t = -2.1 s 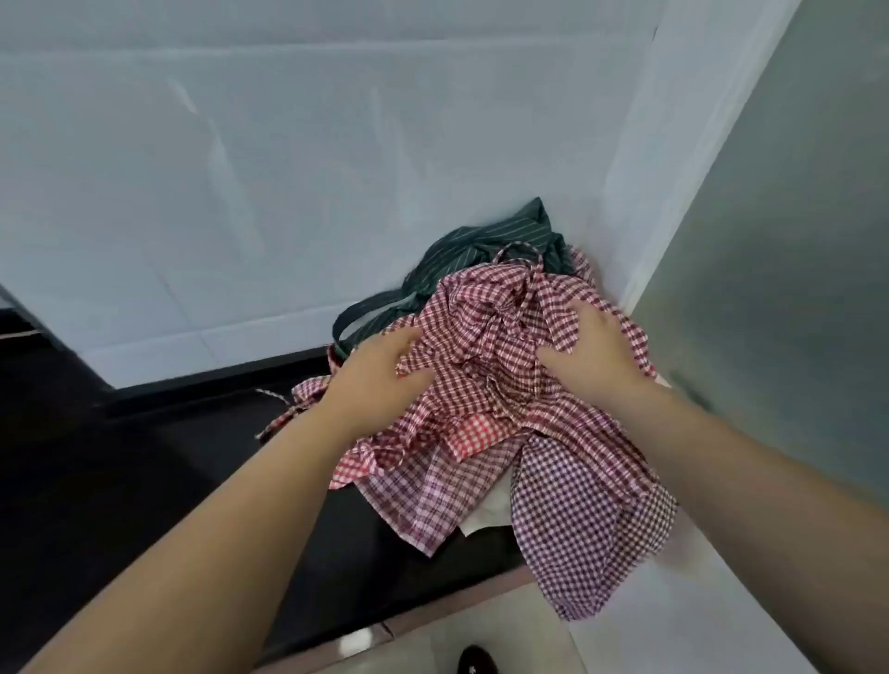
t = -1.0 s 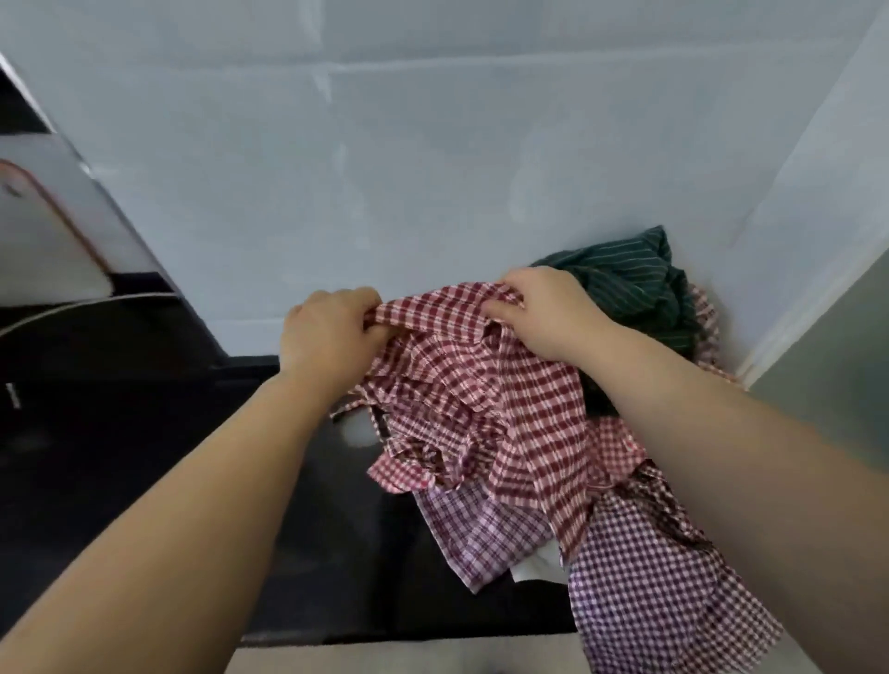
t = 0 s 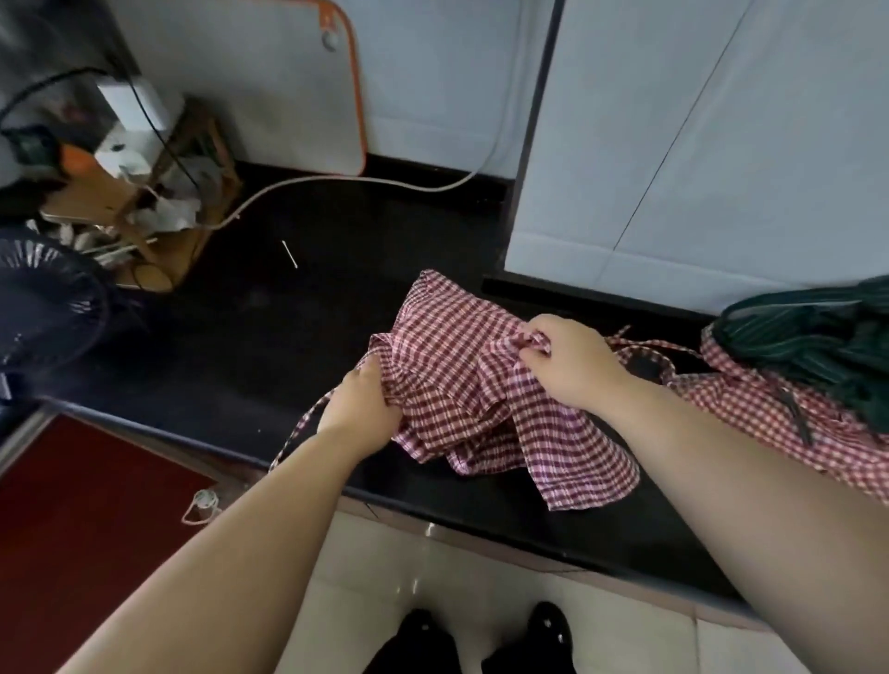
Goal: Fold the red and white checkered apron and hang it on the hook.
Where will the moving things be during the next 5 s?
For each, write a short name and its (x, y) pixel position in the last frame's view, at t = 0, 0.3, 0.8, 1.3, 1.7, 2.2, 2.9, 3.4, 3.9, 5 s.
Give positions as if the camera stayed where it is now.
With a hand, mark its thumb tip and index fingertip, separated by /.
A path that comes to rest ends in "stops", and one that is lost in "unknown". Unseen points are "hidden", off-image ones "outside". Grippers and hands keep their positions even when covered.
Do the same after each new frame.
red and white checkered apron: (472, 389) (464, 339) (435, 336) (521, 387) (492, 305) (450, 391) (479, 430) (484, 436) (497, 437) outside
left hand: (389, 403)/(384, 365) (335, 276)/(346, 273) (418, 181)/(448, 205) (483, 331)/(441, 231) (294, 162)/(293, 146) (362, 486)/(380, 486) (421, 446)/(422, 445) (387, 368)/(337, 294) (325, 245)/(353, 238) outside
right hand: (518, 340)/(517, 322) (613, 232)/(602, 245) (481, 253)/(473, 224) (562, 190)/(572, 193) (660, 194)/(639, 198) (573, 427)/(568, 440) (407, 326)/(442, 316) (461, 302)/(460, 305) (529, 325)/(529, 289) outside

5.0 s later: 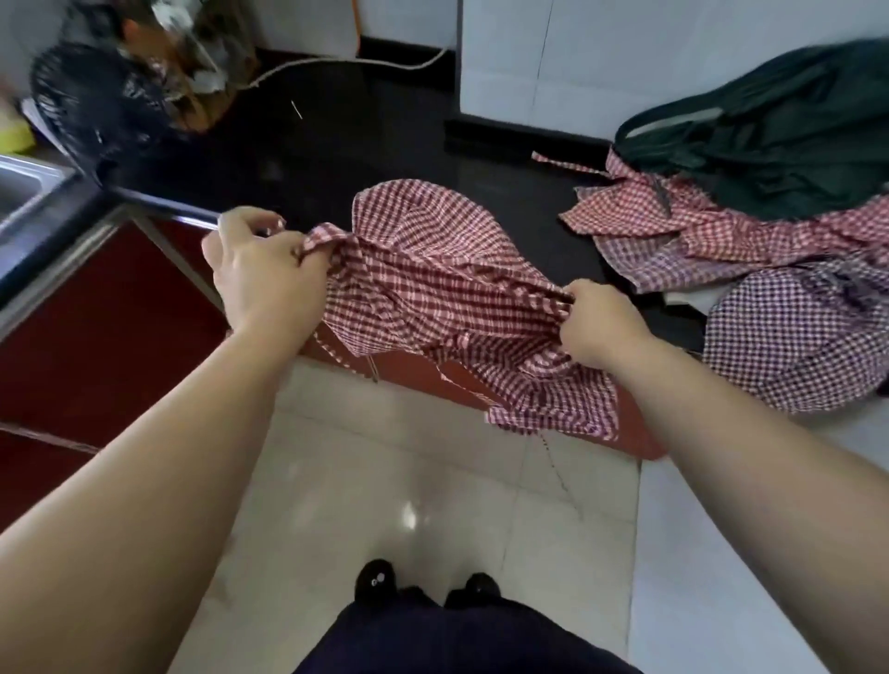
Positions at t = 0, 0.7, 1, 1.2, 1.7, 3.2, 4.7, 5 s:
red and white checkered apron: (451, 306) (351, 458) (319, 439) (314, 425) (312, 431) (444, 452) (473, 418) (464, 421)
left hand: (314, 232)/(312, 256) (245, 334)/(240, 368) (194, 275)/(198, 324) (180, 264)/(195, 312) (318, 340)/(362, 278) (442, 358)/(432, 364) (426, 406)/(438, 410) (369, 311)/(346, 323)
right hand: (567, 319)/(561, 310) (504, 370)/(481, 355) (516, 348)/(497, 341) (523, 337)/(510, 343) (424, 334)/(387, 340) (551, 325)/(532, 307) (501, 233)/(463, 272) (537, 353)/(557, 351)

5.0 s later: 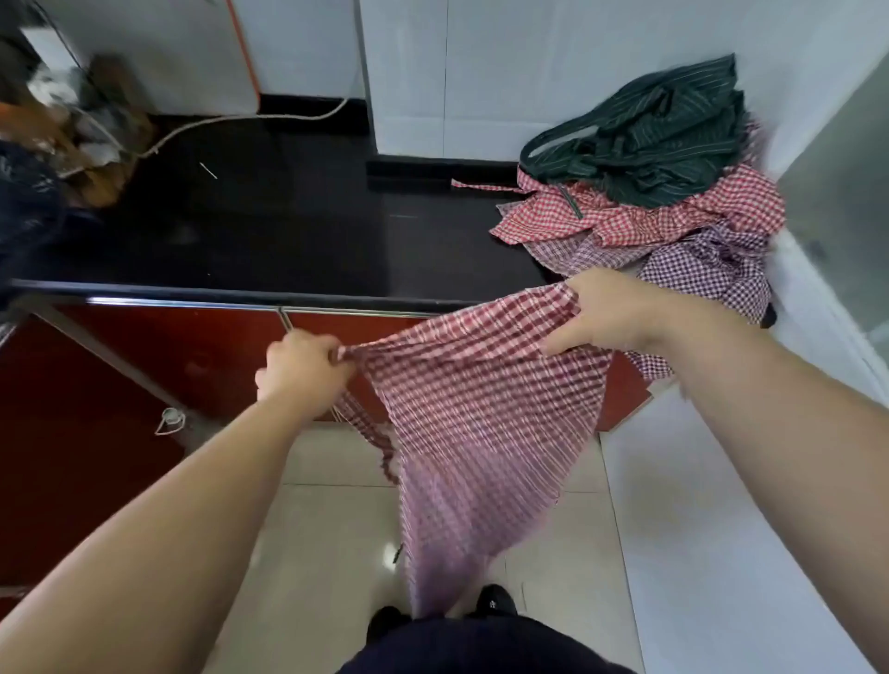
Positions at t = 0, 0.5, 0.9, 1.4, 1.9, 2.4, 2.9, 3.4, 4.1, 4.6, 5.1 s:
red and white checkered apron: (479, 424) (421, 357) (413, 374) (401, 364) (356, 276) (276, 179) (268, 159) (268, 198) (272, 216) stops
left hand: (359, 348)/(340, 364) (326, 292)/(330, 319) (251, 299)/(230, 299) (248, 292)/(226, 293) (190, 180)/(182, 197) (134, 48)/(126, 41) (186, 43)/(181, 35) (188, 166)/(192, 166) (186, 210)/(193, 224) (224, 182)/(217, 160) (194, 183)/(194, 188)
right hand: (533, 346)/(547, 341) (522, 242)/(514, 220) (490, 268)/(507, 282) (487, 237)/(478, 246) (421, 143)/(395, 152) (292, 29)/(288, 25) (277, 25)/(306, 13) (245, 154)/(266, 154) (261, 176)/(283, 203) (262, 169)/(275, 179) (277, 181)/(286, 195)

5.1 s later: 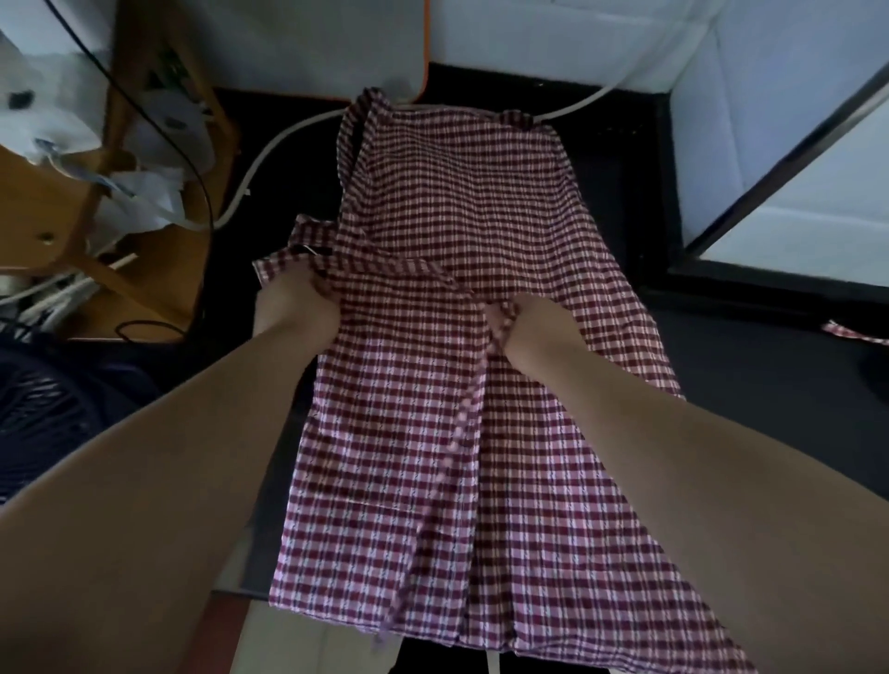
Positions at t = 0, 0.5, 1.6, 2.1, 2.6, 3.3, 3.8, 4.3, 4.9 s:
red and white checkered apron: (472, 382) (496, 380) (508, 398) (497, 395) (542, 408) (519, 434) (554, 462) (600, 492) (652, 544)
left hand: (326, 286)/(322, 287) (447, 344)/(418, 286) (490, 382)/(436, 327) (614, 438)/(561, 361) (606, 462)/(582, 405) (609, 580)/(591, 511) (627, 592)/(581, 507) (611, 617)/(593, 526) (656, 651)/(608, 557)
right hand: (488, 300)/(495, 323) (577, 321)/(623, 304) (834, 255)/(802, 270) (736, 383)/(741, 398) (756, 434)/(824, 407) (717, 495)/(692, 498) (883, 541)/(838, 543) outside outside

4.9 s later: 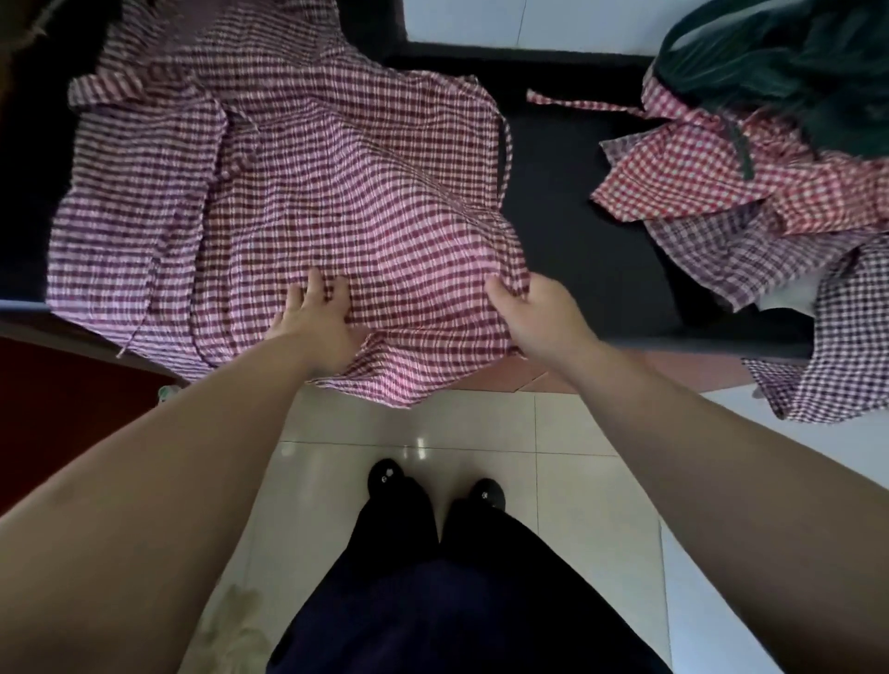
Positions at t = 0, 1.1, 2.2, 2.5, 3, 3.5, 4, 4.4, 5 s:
red and white checkered apron: (299, 202) (285, 163) (251, 175) (260, 174) (273, 181) (251, 149) (247, 162) (258, 166) (246, 160)
left hand: (366, 324)/(339, 272) (370, 262)/(364, 201) (188, 138)/(196, 152) (171, 133)/(138, 76) (314, 115)/(324, 85) (236, 82)/(238, 55) (227, 138)/(226, 145) (236, 121)/(223, 69) (247, 79)/(232, 34)
right hand: (477, 286)/(478, 303) (435, 179)/(418, 162) (246, 101)/(318, 74) (312, 65)/(391, 97) (375, 62)/(380, 72) (266, 8)/(265, 30) (250, 98)/(278, 76) (277, 124)/(276, 58) (327, 40)/(337, 65)

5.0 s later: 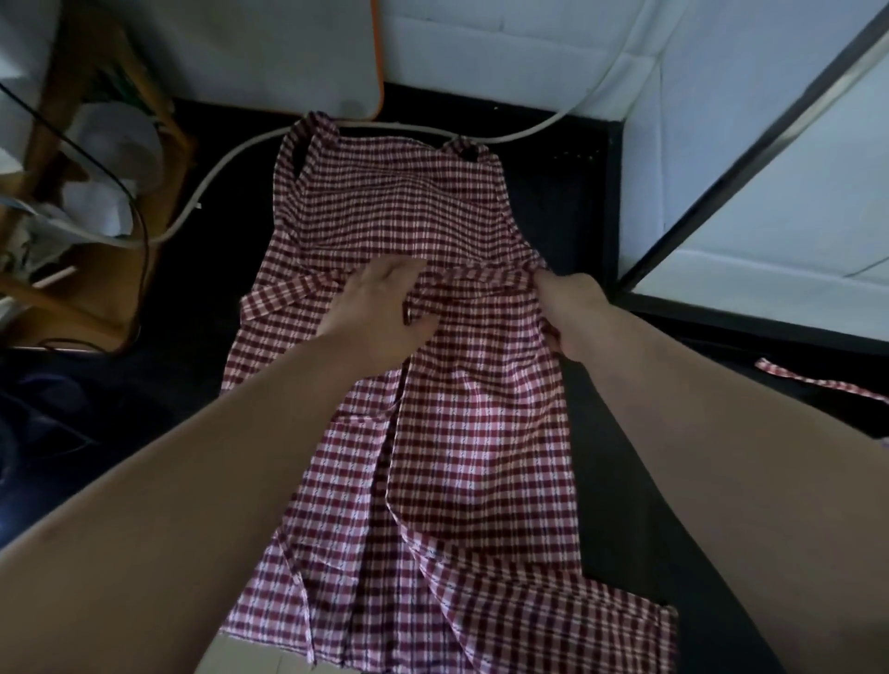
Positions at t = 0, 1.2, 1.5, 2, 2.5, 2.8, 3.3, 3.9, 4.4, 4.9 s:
red and white checkered apron: (410, 396) (378, 340) (356, 346) (363, 340) (352, 356) (351, 364) (361, 367) (364, 361) (360, 362) (360, 371)
left hand: (436, 317)/(420, 254) (377, 248)/(358, 257) (293, 275)/(295, 247) (308, 231)/(290, 227) (331, 358)/(325, 327) (311, 350)/(305, 349) (363, 293)/(376, 298) (383, 304)/(392, 295) (350, 282)/(341, 283) (168, 276)/(151, 268)
right hand: (529, 274)/(526, 288) (471, 212)/(480, 206) (416, 223)/(424, 228) (399, 277)/(403, 269) (350, 280)/(354, 262) (363, 305)/(360, 295) (386, 277)/(383, 302) (367, 304)/(372, 312) (426, 263)/(412, 285) (575, 276)/(559, 291)

